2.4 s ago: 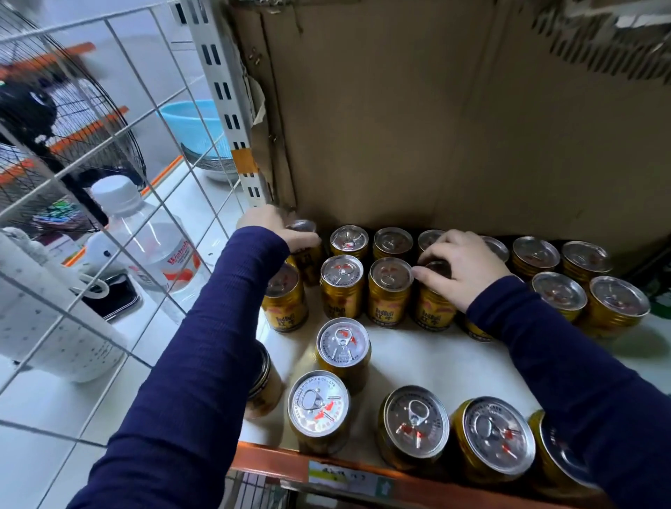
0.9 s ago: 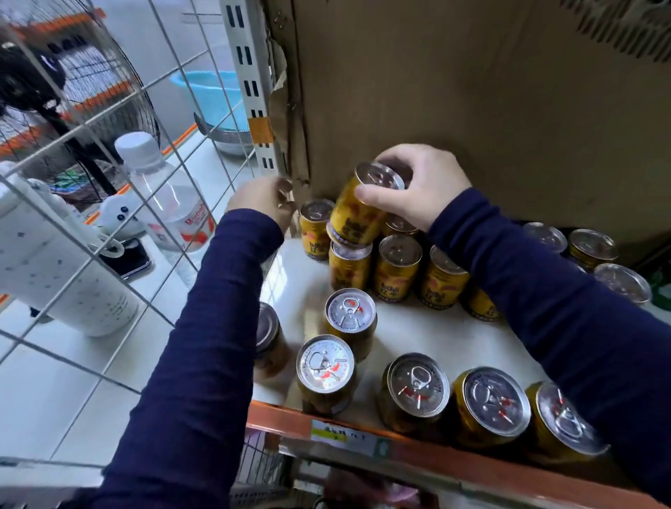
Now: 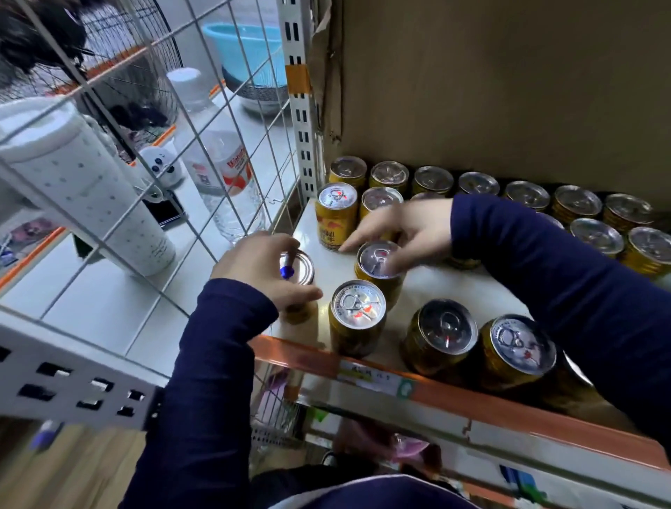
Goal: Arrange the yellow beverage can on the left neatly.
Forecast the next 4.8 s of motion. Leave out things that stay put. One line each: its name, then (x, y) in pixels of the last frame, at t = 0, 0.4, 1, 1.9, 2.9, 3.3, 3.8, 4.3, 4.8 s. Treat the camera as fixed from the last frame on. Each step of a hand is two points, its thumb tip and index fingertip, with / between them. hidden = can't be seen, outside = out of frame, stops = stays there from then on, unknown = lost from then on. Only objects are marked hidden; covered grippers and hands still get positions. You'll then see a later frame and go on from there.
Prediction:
yellow beverage can: (298, 283) (361, 250) (377, 268) (331, 245) (325, 237) stops
yellow beverage can: (380, 270) (448, 267) (472, 277) (462, 285) (400, 266) stops
yellow beverage can: (358, 317) (358, 317) (358, 317) (358, 317) (359, 320) (381, 296) (446, 278) (427, 261) (428, 263)
yellow beverage can: (439, 336) (439, 336) (439, 336) (439, 336) (439, 336) (467, 278) (528, 288) (519, 281) (487, 273)
left hand: (328, 280)/(299, 246) (381, 223)/(346, 224) (395, 286)/(383, 243) (348, 242)/(335, 205) (387, 311)/(373, 266) (399, 305)/(396, 258) (482, 289)/(452, 246) (461, 264)/(424, 224) (447, 231)/(438, 210)
right hand: (378, 274)/(343, 251) (449, 279)/(455, 236) (498, 299)/(468, 248) (446, 289)/(454, 259) (385, 290)/(405, 261) (457, 292)/(472, 236) (509, 295)/(520, 251) (494, 269)/(524, 240) (465, 262)/(493, 233)

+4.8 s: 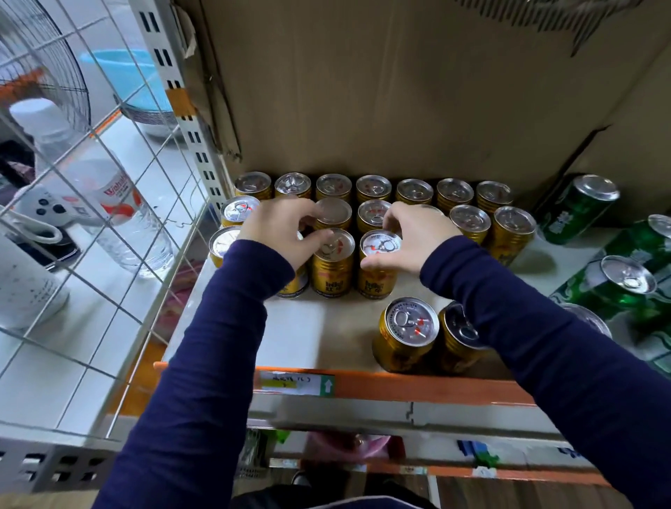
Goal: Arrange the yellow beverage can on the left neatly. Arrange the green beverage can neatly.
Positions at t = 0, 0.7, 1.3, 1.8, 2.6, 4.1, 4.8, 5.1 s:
yellow beverage can: (377, 263) (385, 264) (391, 265) stops
yellow beverage can: (405, 334) (426, 297) (433, 271) (429, 270) (424, 260) stops
yellow beverage can: (459, 338) (492, 284) (507, 288) (492, 271) (455, 251) stops
yellow beverage can: (582, 321) (582, 321) (582, 321) (582, 321) (568, 341) (513, 270) (511, 287) (511, 287)
green Sprite can: (642, 239) (642, 239) (642, 239) (642, 239) (642, 239) (642, 239) (642, 239) (632, 254)
green Sprite can: (603, 287) hidden hidden hidden (602, 296) (601, 299) stops
left hand: (338, 231)/(330, 213) (461, 300)/(425, 269) (435, 273)/(437, 228) (452, 272)/(424, 228) (590, 358)/(573, 304) (552, 283)/(526, 233) (604, 224)/(592, 208) (633, 193)/(602, 176)
right hand: (361, 257)/(384, 227) (473, 261)/(500, 248) (495, 287)/(499, 255) (483, 275)/(489, 234) (587, 290)/(588, 258) (601, 303)/(605, 259) outside (642, 251)/(651, 231)

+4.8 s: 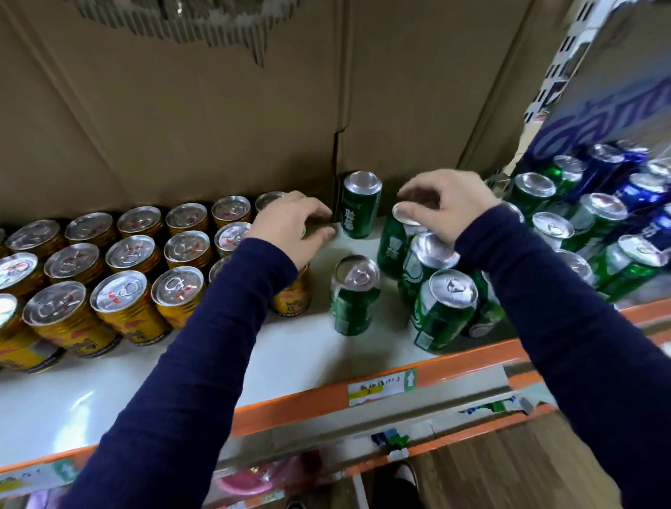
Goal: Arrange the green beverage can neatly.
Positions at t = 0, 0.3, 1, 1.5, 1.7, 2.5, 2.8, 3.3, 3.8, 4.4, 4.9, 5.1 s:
green Sprite can: (359, 205) (365, 203) (368, 205) (359, 231) (363, 236) (354, 206) (360, 204) (365, 201) (372, 194) (401, 174) stops
green Sprite can: (398, 239) (400, 240) (406, 205) (406, 205) (406, 204) (407, 205) (408, 205) (405, 204) (393, 195) stops
green Sprite can: (426, 262) (426, 262) (426, 262) (426, 262) (426, 262) (426, 262) (426, 262) (426, 262) (426, 262) (405, 261) (389, 277) (394, 280)
green Sprite can: (455, 205) (455, 205) (455, 205) (455, 205) (455, 205) (455, 205) (455, 205) (455, 205) (455, 205) (436, 198) (433, 195) (432, 193)
left hand: (335, 225)/(332, 209) (377, 186)/(358, 173) (389, 198)/(357, 178) (366, 246)/(342, 220) (383, 246)/(368, 208) (370, 206)/(333, 194) (366, 205)/(337, 185) (350, 201)/(341, 184) (368, 196)/(346, 170) (412, 231)/(397, 238) (408, 293)/(409, 262) (394, 299)/(405, 271)
right hand: (393, 204)/(398, 192) (390, 239)/(402, 217) (404, 205)/(394, 175) (402, 207)/(395, 177) (403, 208)/(396, 178) (405, 208)/(398, 177) (404, 208)/(398, 175) (400, 205)/(399, 175) (414, 193)/(421, 176) (422, 185)/(429, 166) (418, 194)/(424, 170) (421, 194)/(425, 166)

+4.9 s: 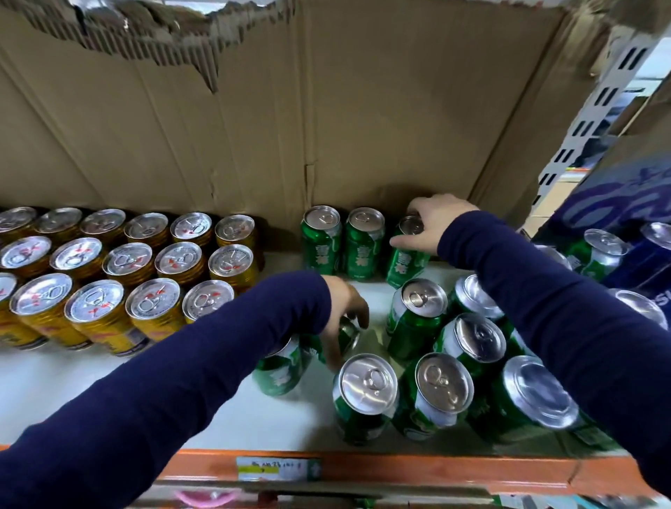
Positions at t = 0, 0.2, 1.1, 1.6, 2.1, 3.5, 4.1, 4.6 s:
green Sprite can: (279, 367) (279, 367) (279, 367) (267, 360) (279, 336) (367, 277) (359, 281) (359, 281)
green Sprite can: (333, 336) (341, 340) (319, 275) (314, 284) stops
green Sprite can: (416, 317) (416, 317) (416, 317) (398, 308) (381, 312) hidden (449, 239) (449, 239)
green Sprite can: (365, 398) (365, 398) (365, 398) (365, 398) (365, 398) (365, 398) (367, 399) (281, 357)
green Sprite can: (476, 297) (476, 297) (476, 297) (476, 297) (476, 297) (476, 297) (452, 313) (369, 339)
left hand: (341, 364)/(366, 322) (328, 365)/(359, 332) (326, 284)/(332, 235) (288, 380)/(304, 319) (295, 346)/(308, 294) (384, 277)/(374, 243) (377, 440)/(387, 367) (298, 375)/(304, 312)
right hand: (392, 247)/(411, 219) (394, 248)/(412, 215) (395, 242)/(407, 209) (404, 321)/(380, 281) (363, 317)/(375, 281) (432, 241)/(462, 211) (431, 297)/(441, 275) (392, 355)/(376, 301)

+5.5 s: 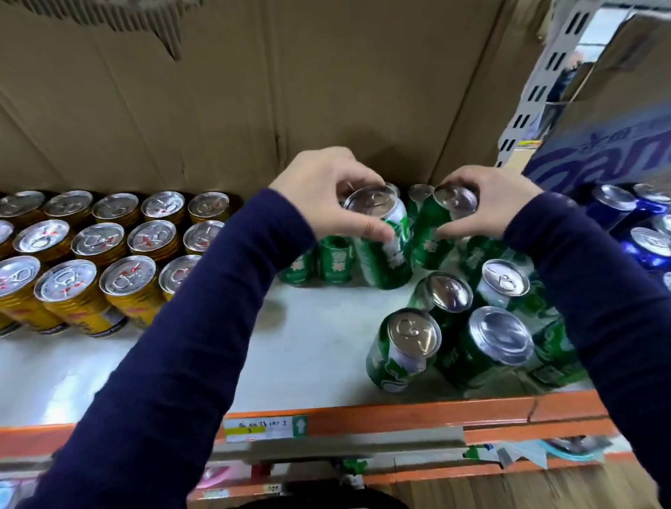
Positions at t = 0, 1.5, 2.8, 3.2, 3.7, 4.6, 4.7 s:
green Sprite can: (403, 349) (297, 299) (279, 281) (277, 271) stops
green Sprite can: (440, 299) (373, 305) (326, 282) (342, 282) stops
green Sprite can: (485, 347) (485, 347) (485, 347) (485, 347) (500, 352) (409, 330) (408, 332)
green Sprite can: (500, 284) (500, 284) (500, 284) (500, 284) (514, 292) (488, 304) (488, 304)
left hand: (402, 238)/(389, 202) (317, 311)/(311, 264) (298, 290)/(286, 243) (388, 306)/(375, 267) (512, 367)/(490, 312) (442, 325)/(398, 285) (443, 330)/(393, 284)
right hand: (433, 238)/(439, 191) (388, 311)/(345, 273) (319, 290)/(333, 236) (451, 256)/(465, 233) (487, 302)/(478, 267) (476, 312)/(465, 264) (476, 313)/(466, 264)

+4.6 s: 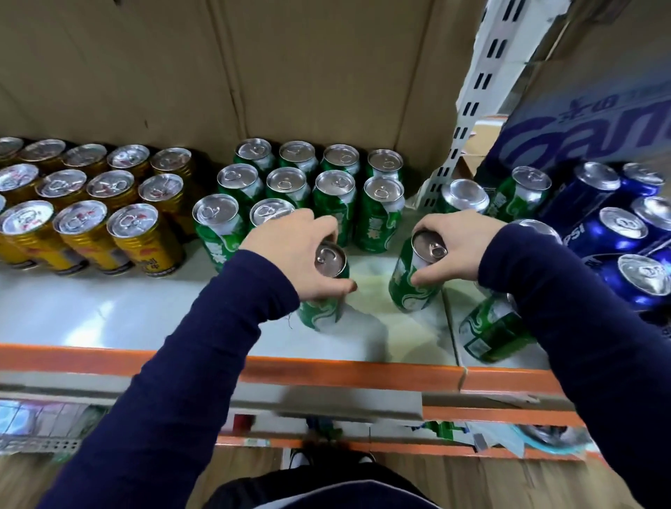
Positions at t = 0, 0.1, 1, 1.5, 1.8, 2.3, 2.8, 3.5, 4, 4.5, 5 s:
green Sprite can: (323, 285) (321, 287) (315, 243) (319, 233) stops
green Sprite can: (417, 270) (416, 269) (371, 245) (373, 235) stops
green Sprite can: (495, 329) (495, 329) (495, 329) (495, 329) (516, 324) (385, 310) (260, 288) (222, 285) (203, 275) (213, 276) (211, 275)
green Sprite can: (533, 233) (533, 233) (533, 233) (533, 233) (531, 245) (451, 289) (378, 297) (313, 295) (263, 280) stops
left hand: (360, 284)/(328, 245) (358, 289)/(325, 243) (351, 237)/(320, 205) (404, 212)/(384, 197) (538, 346)/(524, 279) (421, 332)/(388, 277) (294, 295)/(254, 240) (240, 299)/(207, 247) (205, 278)/(190, 233) (226, 283)/(195, 240) (221, 268)/(196, 229)
right hand: (406, 278)/(408, 232) (406, 279)/(409, 231) (360, 263)/(368, 205) (467, 234)/(483, 204) (503, 260)/(516, 217) (461, 315)/(465, 264) (357, 315)/(361, 253) (287, 309)/(319, 249) (240, 297)/(261, 235) (242, 293)/(264, 234) (255, 259)/(281, 224)

